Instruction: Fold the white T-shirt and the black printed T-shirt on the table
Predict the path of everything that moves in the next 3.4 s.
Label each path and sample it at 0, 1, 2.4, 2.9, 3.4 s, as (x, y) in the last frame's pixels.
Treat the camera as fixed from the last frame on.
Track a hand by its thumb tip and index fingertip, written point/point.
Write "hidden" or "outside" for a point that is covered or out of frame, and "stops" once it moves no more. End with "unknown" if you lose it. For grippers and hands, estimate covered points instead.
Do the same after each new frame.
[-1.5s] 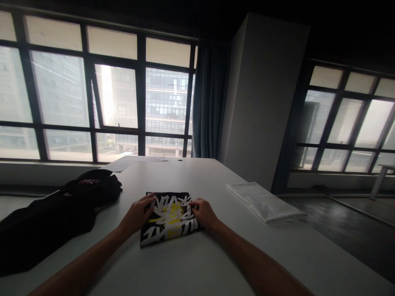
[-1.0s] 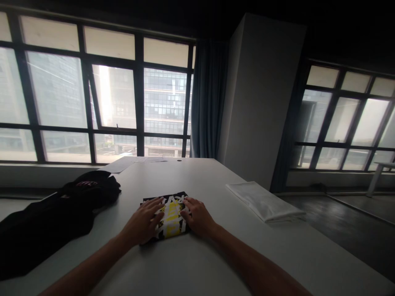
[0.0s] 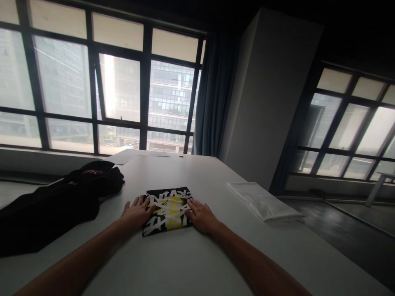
folded black T-shirt with white and yellow print: (169, 210) (174, 206) (209, 175) (217, 174) (226, 174)
left hand: (154, 206)/(150, 198) (154, 206)/(146, 199) (155, 207)/(148, 199) (156, 207)/(148, 199) (152, 205)/(146, 207)
right hand: (185, 210)/(187, 202) (195, 198)/(193, 191) (203, 181)/(203, 178) unknown

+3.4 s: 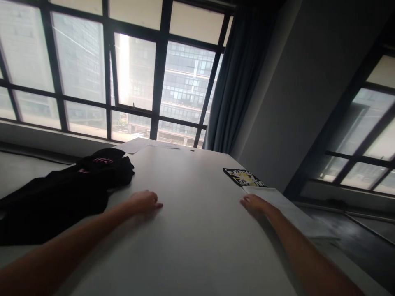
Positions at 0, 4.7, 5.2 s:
black T-shirt with pink lettering: (96, 172) (232, 191) (221, 193)
crumpled white T-shirt: hidden (161, 159) (130, 165)
plain black garment: (43, 207) (43, 207) (61, 195)
left hand: (163, 206)/(156, 206) (149, 141)/(142, 136) unknown
right hand: (240, 201)/(242, 200) (268, 186)/(263, 186) (224, 202)/(229, 207)

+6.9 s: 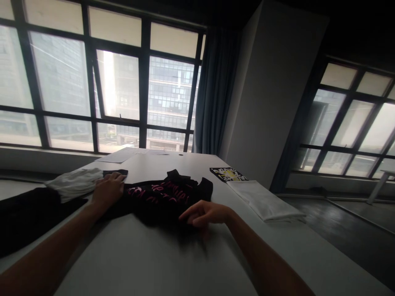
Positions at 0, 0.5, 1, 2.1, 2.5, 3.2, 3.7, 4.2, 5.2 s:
black T-shirt with pink lettering: (164, 201) (165, 209) (172, 218) (172, 211) (171, 213) (169, 220) (162, 220) (166, 187) hidden
left hand: (125, 183)/(128, 178) (153, 219)/(159, 199) unknown
right hand: (192, 217)/(183, 212) (201, 204)/(196, 195) (197, 206)/(197, 200) (213, 199)/(212, 189) (214, 201)/(211, 199) (208, 194)/(204, 192) (215, 171)/(214, 171) (199, 194)/(199, 190) (227, 201)/(221, 204)

